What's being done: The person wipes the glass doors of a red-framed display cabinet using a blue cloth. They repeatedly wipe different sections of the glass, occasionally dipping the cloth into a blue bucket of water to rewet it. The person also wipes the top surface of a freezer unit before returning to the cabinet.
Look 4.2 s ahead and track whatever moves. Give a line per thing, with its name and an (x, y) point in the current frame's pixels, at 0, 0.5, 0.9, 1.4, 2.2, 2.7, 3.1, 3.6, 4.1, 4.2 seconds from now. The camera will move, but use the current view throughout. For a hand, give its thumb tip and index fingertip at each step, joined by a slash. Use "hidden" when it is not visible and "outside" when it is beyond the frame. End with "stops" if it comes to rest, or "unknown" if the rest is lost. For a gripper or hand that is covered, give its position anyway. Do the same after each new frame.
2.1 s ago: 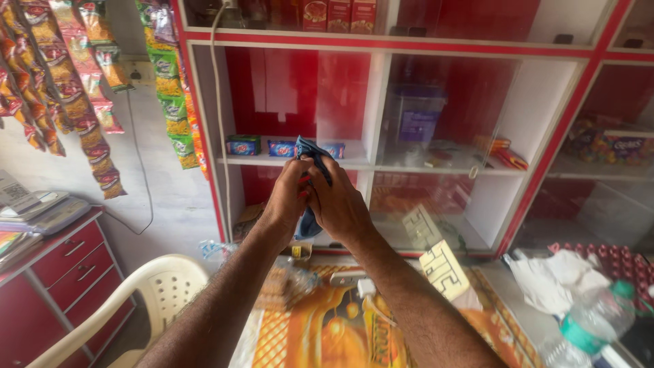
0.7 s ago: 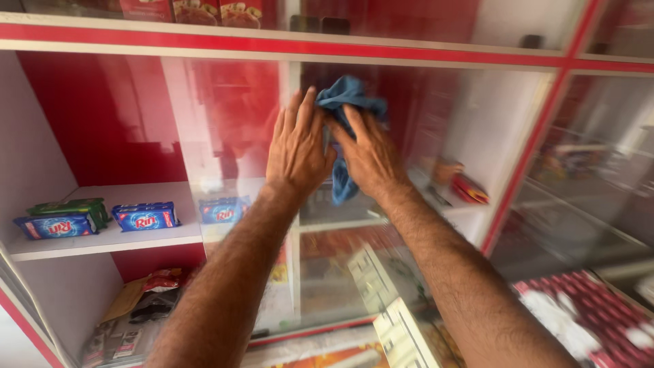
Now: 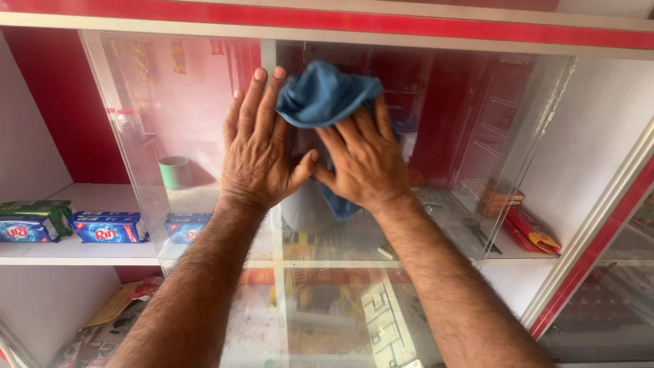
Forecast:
blue cloth: (327, 100) (307, 157) (405, 130) (546, 164) (436, 202) (445, 198) (461, 112) (466, 88) (428, 181) (428, 181)
sliding glass cabinet door: (317, 204) (295, 218) (301, 222) (315, 204) (415, 176) (397, 180) (405, 178) (404, 183) (387, 191) (386, 192)
left hand: (321, 146)/(294, 81) (318, 148)/(291, 85) (317, 153)/(295, 85) (371, 144)/(372, 86) (448, 87)/(474, 40) (442, 93)/(469, 45) (441, 94)/(472, 45) (440, 99)/(474, 47) (435, 108)/(474, 48) (435, 108)/(472, 49)
right hand: (305, 159)/(319, 105) (332, 191)/(324, 169) (387, 174)/(371, 143) (572, 136)/(570, 115) (505, 112)/(451, 137) (512, 124)/(451, 134) (538, 70)/(484, 68) (514, 53)/(472, 55) (449, 129)/(425, 134) (451, 128)/(427, 133)

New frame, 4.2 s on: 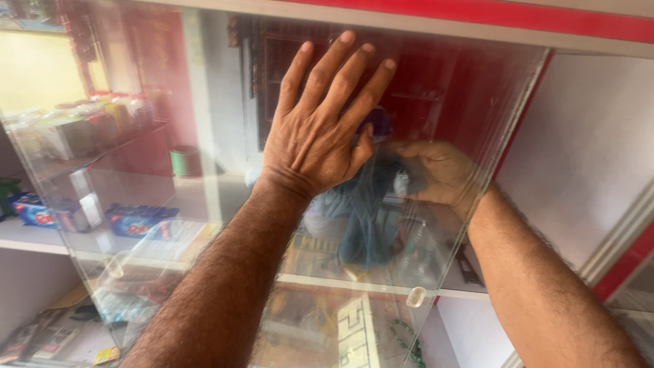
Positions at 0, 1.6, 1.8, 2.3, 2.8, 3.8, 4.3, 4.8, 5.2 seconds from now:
blue cloth: (372, 202) (299, 215) (287, 261) (332, 182) (431, 158) (272, 166) (293, 166) (286, 168) (286, 175)
sliding glass cabinet door: (266, 217) (221, 214) (209, 224) (186, 233) (129, 243) (138, 242) (155, 238) stops
left hand: (359, 125)/(388, 61) (307, 106)/(276, 14) (297, 111)/(270, 20) (287, 125)/(266, 40) (273, 122)/(248, 50) (235, 114)/(220, 76) (242, 123)/(229, 90) (235, 120)/(236, 102) (238, 123)/(245, 111)
right hand: (399, 146)/(374, 150) (325, 173)/(312, 181) (312, 233)/(292, 244) (380, 179)/(362, 177) (428, 176)/(413, 158) (220, 168)/(222, 117) (222, 166)/(227, 126) (217, 155)/(223, 124) (216, 157)/(228, 129)

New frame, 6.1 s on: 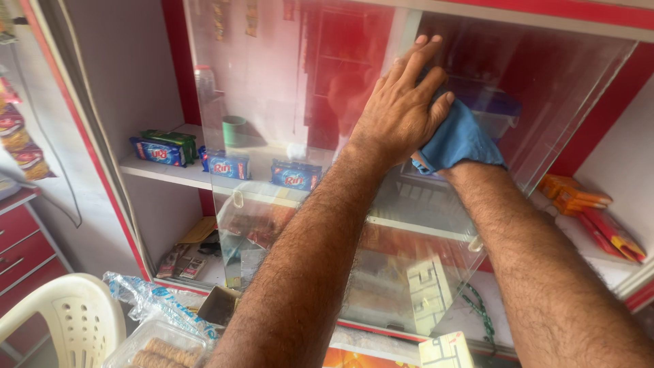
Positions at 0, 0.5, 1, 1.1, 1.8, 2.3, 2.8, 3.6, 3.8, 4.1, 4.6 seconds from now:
blue cloth: (457, 141) (457, 151) (458, 184) (451, 178) (423, 161) (402, 243) (331, 92) (267, 179) (243, 183) (241, 256) (314, 281)
sliding glass cabinet door: (368, 182) (354, 173) stops
left hand: (452, 95)/(438, 83) (453, 122)/(436, 96) (421, 129)/(421, 118) (423, 124)/(419, 110) (379, 146)/(387, 136) (367, 239)/(375, 232) (289, 103)/(291, 81) (240, 201)/(238, 185) (215, 203)/(214, 187) (219, 268)/(222, 264) (303, 293)/(299, 284)
right hand: (398, 118)/(403, 99) (390, 147)/(410, 120) (423, 153)/(421, 136) (417, 152)/(418, 130) (382, 185)/(391, 162) (380, 257)/(379, 238) (311, 134)/(307, 101) (252, 196)/(247, 175) (234, 203)/(232, 191) (252, 277)/(252, 269) (321, 294)/(310, 278)

